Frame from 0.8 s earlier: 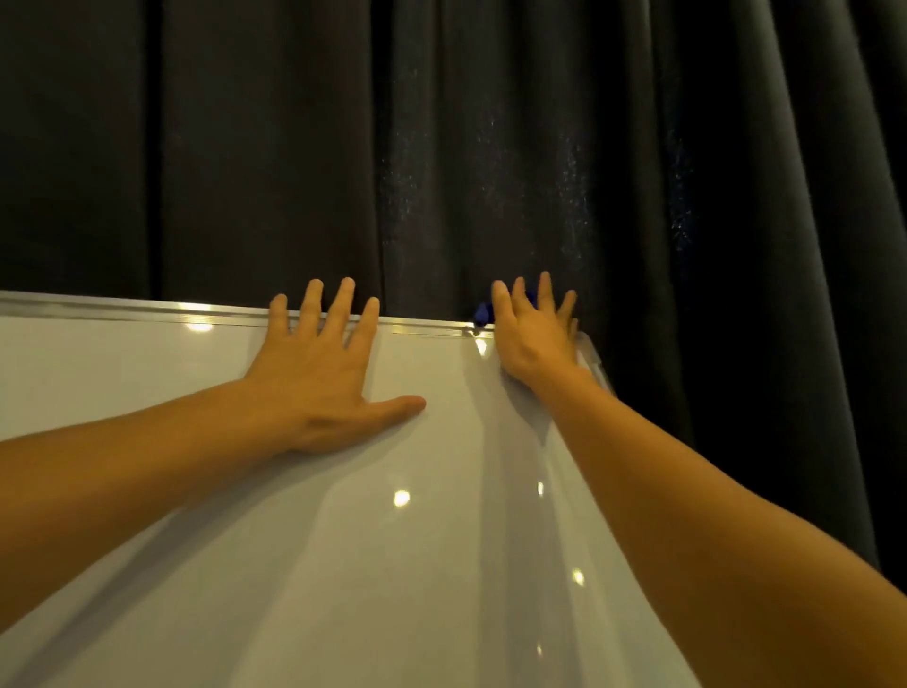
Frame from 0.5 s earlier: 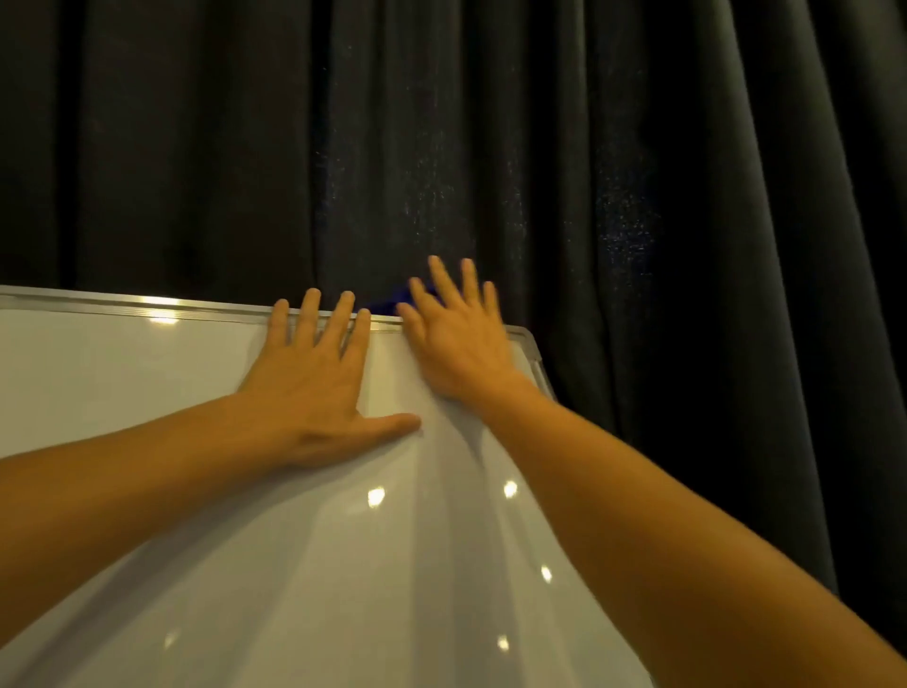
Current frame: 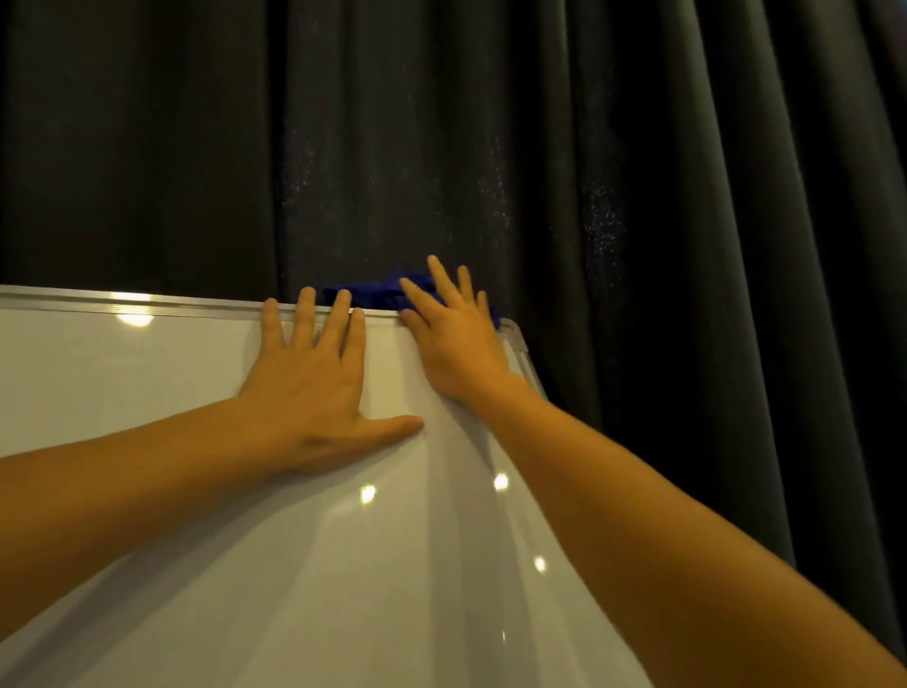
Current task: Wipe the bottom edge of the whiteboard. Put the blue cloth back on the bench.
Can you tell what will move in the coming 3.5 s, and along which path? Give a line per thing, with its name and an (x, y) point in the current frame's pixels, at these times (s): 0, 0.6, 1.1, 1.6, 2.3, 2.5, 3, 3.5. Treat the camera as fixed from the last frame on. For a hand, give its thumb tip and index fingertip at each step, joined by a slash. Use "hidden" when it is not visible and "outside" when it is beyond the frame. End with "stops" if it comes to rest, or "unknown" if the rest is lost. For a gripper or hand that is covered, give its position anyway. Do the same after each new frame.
blue cloth: (400, 294) (521, 393) outside hidden hidden hidden outside outside
left hand: (418, 415)/(358, 296) (452, 463)/(391, 345) outside/(515, 673) unknown
right hand: (410, 311)/(411, 277) (539, 413)/(537, 386) outside unknown

